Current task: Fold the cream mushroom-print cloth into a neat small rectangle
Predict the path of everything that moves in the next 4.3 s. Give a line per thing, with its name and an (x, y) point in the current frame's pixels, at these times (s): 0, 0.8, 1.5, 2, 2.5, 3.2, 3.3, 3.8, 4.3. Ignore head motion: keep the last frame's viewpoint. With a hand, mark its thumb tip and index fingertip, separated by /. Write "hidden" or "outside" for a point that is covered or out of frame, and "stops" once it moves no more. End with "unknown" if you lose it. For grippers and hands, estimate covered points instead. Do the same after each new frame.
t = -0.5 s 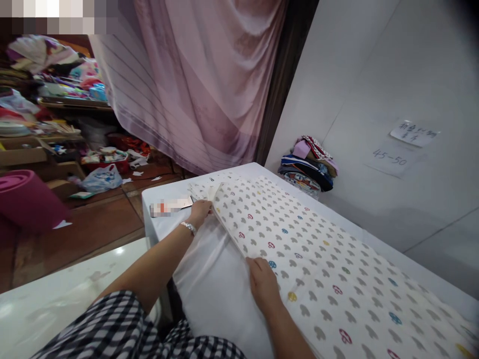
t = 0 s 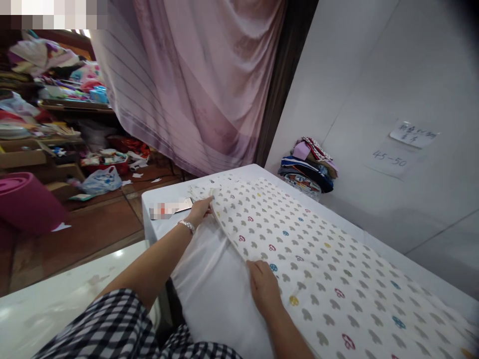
cream mushroom-print cloth: (323, 263) (321, 260) (327, 279) (341, 278) (348, 286) (411, 340) (408, 337) (404, 340) (401, 337)
right hand: (255, 274)/(245, 262) (255, 274)/(246, 262) (253, 271)/(245, 263) (347, 295)/(338, 288) (348, 297)/(346, 291) outside outside outside outside

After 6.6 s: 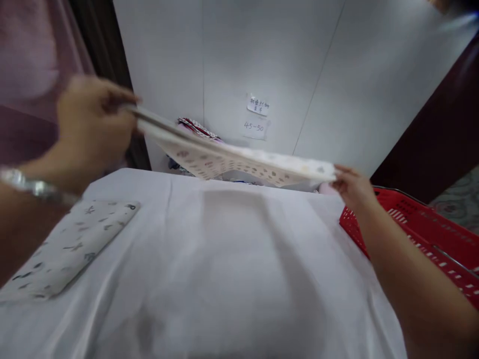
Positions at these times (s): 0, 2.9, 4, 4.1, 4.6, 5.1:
cream mushroom-print cloth: (236, 165) (225, 238) (226, 243) stops

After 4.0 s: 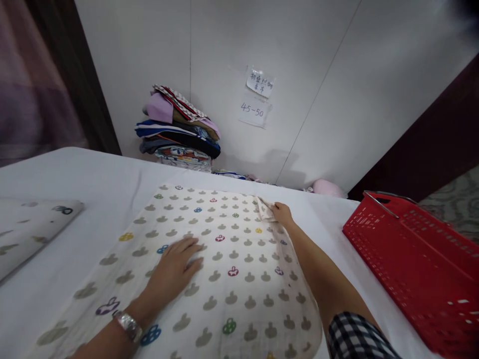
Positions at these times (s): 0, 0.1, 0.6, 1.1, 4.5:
cream mushroom-print cloth: (212, 259) (212, 258) (212, 259) (211, 259) (201, 279)
left hand: (200, 258)/(202, 248) (200, 258)/(202, 248) (200, 258)/(202, 248) (200, 258)/(202, 248) (98, 311)/(102, 291)
right hand: (272, 206)/(271, 207) (279, 201)/(277, 201) (269, 222)/(265, 209) (277, 205)/(277, 208) (309, 332)/(308, 330)

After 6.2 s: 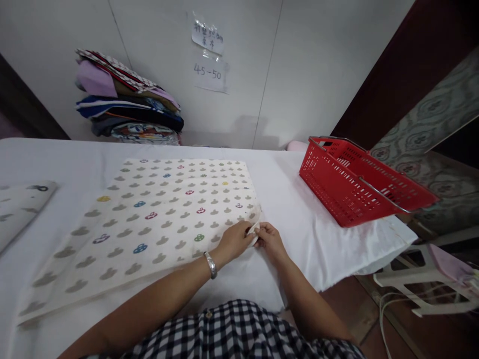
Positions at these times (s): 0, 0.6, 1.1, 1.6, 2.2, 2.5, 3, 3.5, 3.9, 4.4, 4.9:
left hand: (253, 231)/(252, 232) (250, 236)/(254, 237) (246, 239)/(250, 239) (255, 244)/(254, 239) (248, 237)/(252, 236) (246, 235)/(251, 235) (244, 232)/(248, 232) (250, 234)/(252, 232) (253, 241)/(258, 230) (244, 231)/(252, 223) (243, 230)/(250, 224)
right hand: (255, 228)/(257, 229) (259, 227)/(260, 229) (259, 227)/(260, 229) (262, 229)/(259, 228) (261, 231)/(262, 223) (262, 234)/(260, 222) (261, 231)/(266, 219) (258, 232)/(264, 215) (259, 232)/(264, 215) (263, 230)/(266, 216) (260, 232)/(260, 217)

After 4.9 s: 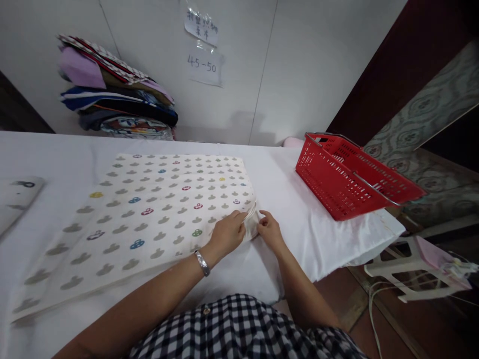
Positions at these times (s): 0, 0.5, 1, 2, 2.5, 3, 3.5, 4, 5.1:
cream mushroom-print cloth: (163, 212) (163, 213) (164, 212) (163, 212) (164, 213) (163, 213) (160, 211) (150, 213) (123, 224)
left hand: (240, 225)/(248, 218) (236, 216)/(242, 207) (248, 230)/(252, 227) (247, 229)/(248, 235) (246, 229)/(247, 235) (247, 232)/(251, 228) (244, 235)/(250, 228) (213, 224)/(229, 211) (76, 286)/(88, 266)
right hand: (258, 226)/(258, 212) (259, 224)/(262, 215) (255, 225)/(260, 212) (249, 230)/(256, 211) (250, 230)/(257, 212) (254, 228)/(259, 212) (252, 225)/(258, 211) (247, 196)/(247, 192) (221, 181)/(221, 178)

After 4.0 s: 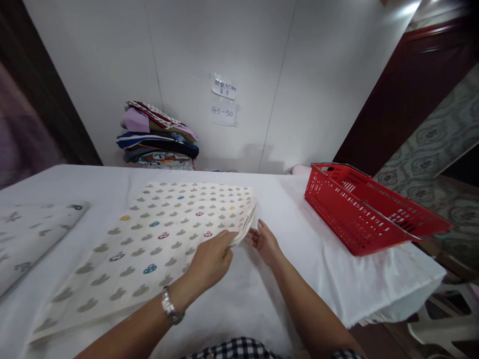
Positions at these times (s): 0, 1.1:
cream mushroom-print cloth: (172, 235) (146, 245)
left hand: (225, 250)/(240, 237) (99, 305)/(110, 285)
right hand: (258, 223)/(258, 219) (234, 207)/(234, 204)

